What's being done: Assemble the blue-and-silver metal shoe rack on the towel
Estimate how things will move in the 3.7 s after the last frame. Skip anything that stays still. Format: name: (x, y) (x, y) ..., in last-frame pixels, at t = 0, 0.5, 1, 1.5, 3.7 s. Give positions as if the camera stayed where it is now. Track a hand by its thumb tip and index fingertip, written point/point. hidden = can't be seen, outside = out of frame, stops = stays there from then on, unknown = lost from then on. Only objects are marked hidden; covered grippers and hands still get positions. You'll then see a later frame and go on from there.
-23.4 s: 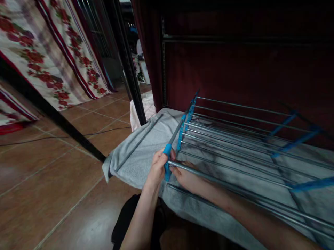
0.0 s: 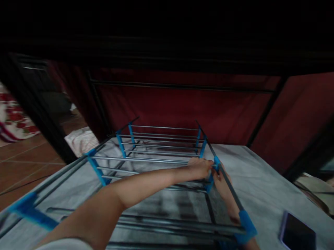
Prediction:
blue-and-silver metal shoe rack: (156, 174) (158, 177) (157, 168) (157, 166) (154, 167)
left hand: (211, 169)/(212, 168) (186, 194)/(192, 189) (199, 180)/(205, 176) (204, 176)/(208, 173) (203, 185)/(207, 182)

